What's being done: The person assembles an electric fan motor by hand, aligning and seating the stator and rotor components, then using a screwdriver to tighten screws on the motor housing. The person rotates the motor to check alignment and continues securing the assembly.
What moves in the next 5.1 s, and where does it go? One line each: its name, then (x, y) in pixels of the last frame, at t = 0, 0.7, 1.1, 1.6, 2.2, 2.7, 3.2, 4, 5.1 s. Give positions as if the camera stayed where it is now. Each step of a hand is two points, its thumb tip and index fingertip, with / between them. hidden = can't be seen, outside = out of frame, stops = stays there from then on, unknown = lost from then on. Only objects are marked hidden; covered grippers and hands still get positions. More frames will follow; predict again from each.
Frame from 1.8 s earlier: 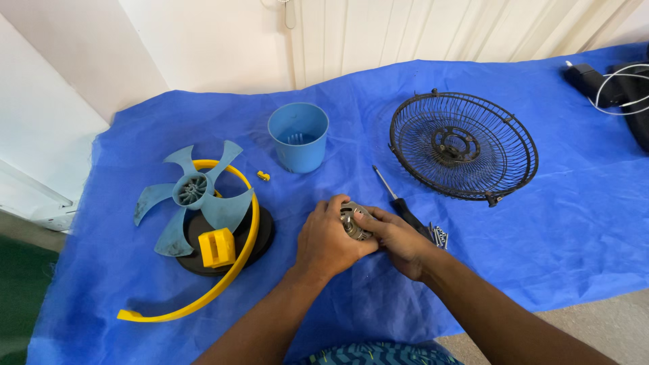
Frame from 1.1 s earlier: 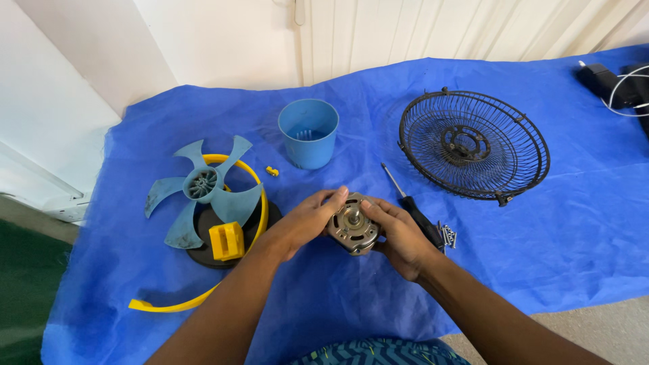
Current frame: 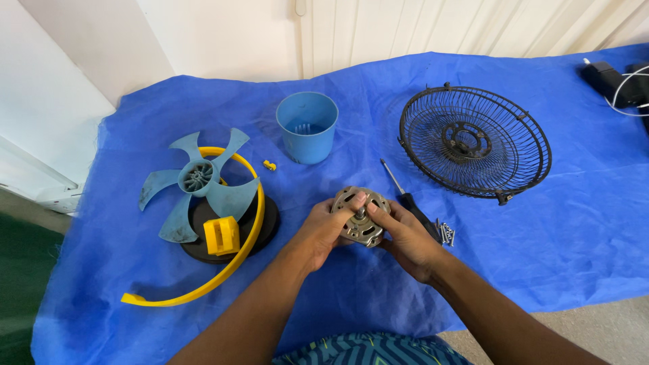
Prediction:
metal fan motor: (360, 216) (360, 226) (356, 227) (350, 214) (345, 223) (351, 228) (358, 229) (361, 228) (366, 227)
long silver screw: hidden hidden hidden hidden (444, 231) (408, 217) (377, 224) (374, 218) hidden
left hand: (361, 195)/(363, 203) (362, 210)/(354, 204) (357, 216)/(347, 205) (361, 215)/(340, 189) (361, 241)/(329, 206) (365, 243)/(331, 198) (364, 249)/(359, 205) (364, 252)/(359, 196) (388, 239)/(359, 204)
right hand: (373, 203)/(362, 202) (371, 221)/(366, 203) (450, 218)/(442, 216) (444, 241)/(451, 236) (451, 236)/(454, 237) (412, 227)/(413, 224) (382, 228)/(380, 227) (377, 224)/(375, 219) (459, 234)/(460, 226)

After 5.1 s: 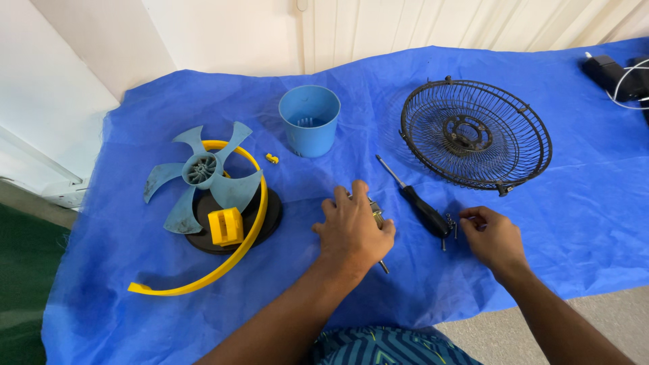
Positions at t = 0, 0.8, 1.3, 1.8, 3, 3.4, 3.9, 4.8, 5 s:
metal fan motor: (369, 213) (375, 208) (376, 214) (371, 219) (357, 223) (356, 215) stops
long silver screw: hidden hidden (409, 193) (383, 200) (379, 224) (377, 213) (377, 208) (372, 220) (370, 222)
left hand: (391, 225)/(362, 191) (384, 219)/(373, 189) (389, 227)/(376, 192) (382, 254)/(369, 194) (331, 245)/(378, 201) (348, 247)/(370, 184) (349, 238)/(369, 184) (357, 232)/(369, 190) (358, 232)/(370, 192)
right hand: (461, 221)/(463, 213) (451, 215)/(455, 211) (415, 199)/(416, 200) (388, 204)/(386, 204) (386, 220)/(385, 220) (382, 218)/(379, 219) (382, 211)/(378, 213) (374, 221)/(373, 222) (376, 222)/(374, 222)

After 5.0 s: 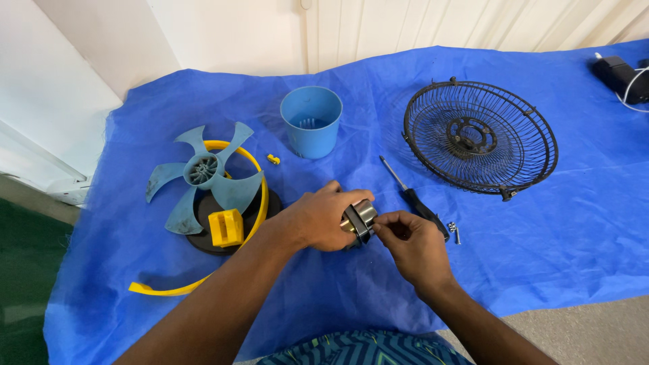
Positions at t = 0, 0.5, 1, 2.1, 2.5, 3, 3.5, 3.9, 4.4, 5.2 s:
left hand: (359, 236)/(371, 196) (355, 236)/(370, 198) (352, 236)/(371, 193) (345, 237)/(346, 202) (348, 239)/(348, 229) stops

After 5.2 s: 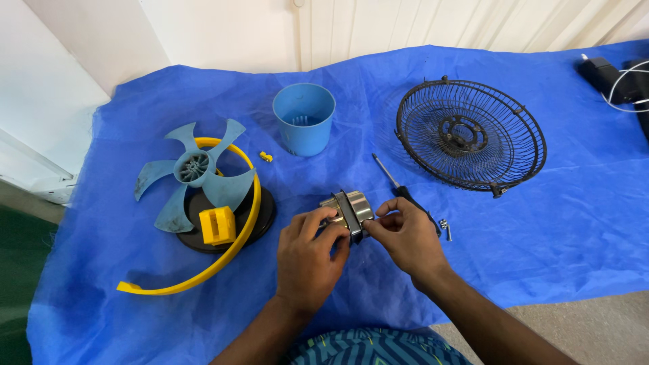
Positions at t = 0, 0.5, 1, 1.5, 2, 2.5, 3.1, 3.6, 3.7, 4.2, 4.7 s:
left hand: (345, 242)/(344, 232) (347, 242)/(345, 234) (348, 245)/(342, 237) (348, 233)/(329, 200) (350, 239)/(331, 200) (349, 231)/(324, 195) (341, 229)/(314, 193) (349, 231)/(321, 198) (350, 233)/(320, 198) (344, 228)/(320, 196) (350, 247)/(321, 197)
right hand: (367, 223)/(376, 216) (372, 226)/(375, 225) (376, 215)/(380, 224) (372, 230)/(368, 198) (372, 218)/(368, 198) (371, 226)/(365, 196) (377, 223)/(373, 185) (367, 225)/(361, 195) stops

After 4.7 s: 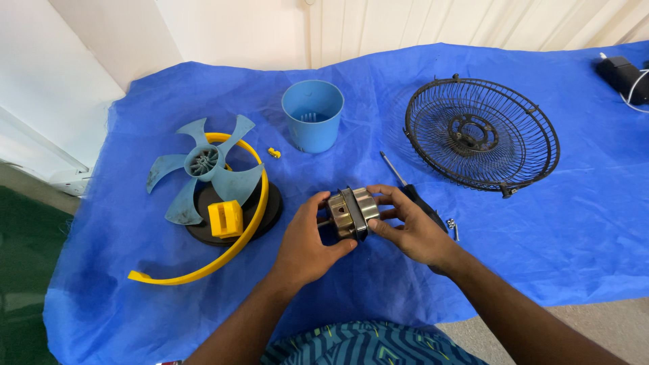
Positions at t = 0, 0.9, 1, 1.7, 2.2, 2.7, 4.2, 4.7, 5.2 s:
left hand: (354, 245)/(326, 195) (350, 235)/(326, 195) (350, 237)/(326, 195) (349, 228)/(326, 195) (354, 243)/(327, 194) (350, 230)/(326, 194) (346, 221)/(319, 186) (349, 224)/(332, 186) (355, 238)/(335, 183)
right hand: (370, 226)/(367, 191) (372, 225)/(369, 194) (370, 230)/(368, 194) (373, 233)/(368, 192) (371, 213)/(368, 192) (370, 226)/(368, 193) (375, 229)/(373, 188) (373, 230)/(356, 199) (370, 214)/(357, 187)

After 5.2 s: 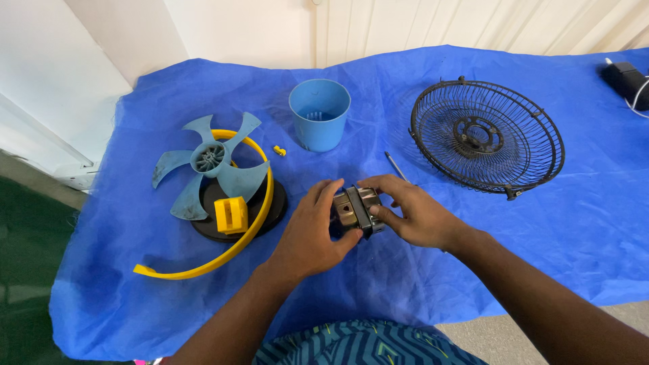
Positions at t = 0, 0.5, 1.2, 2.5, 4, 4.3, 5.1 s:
metal fan motor: (358, 210) (357, 212) (361, 195) (351, 173) (351, 169) stops
left hand: (358, 235)/(339, 180) (354, 233)/(340, 183) (359, 193)/(351, 181) (350, 167)/(345, 148) (347, 159)/(345, 150) (346, 156)/(341, 137) (344, 156)/(341, 138)
right hand: (373, 212)/(360, 185) (379, 233)/(364, 187) (378, 178)/(367, 171) (360, 189)/(359, 149) (350, 187)/(355, 144) (345, 189)/(356, 138) (342, 186)/(354, 138)

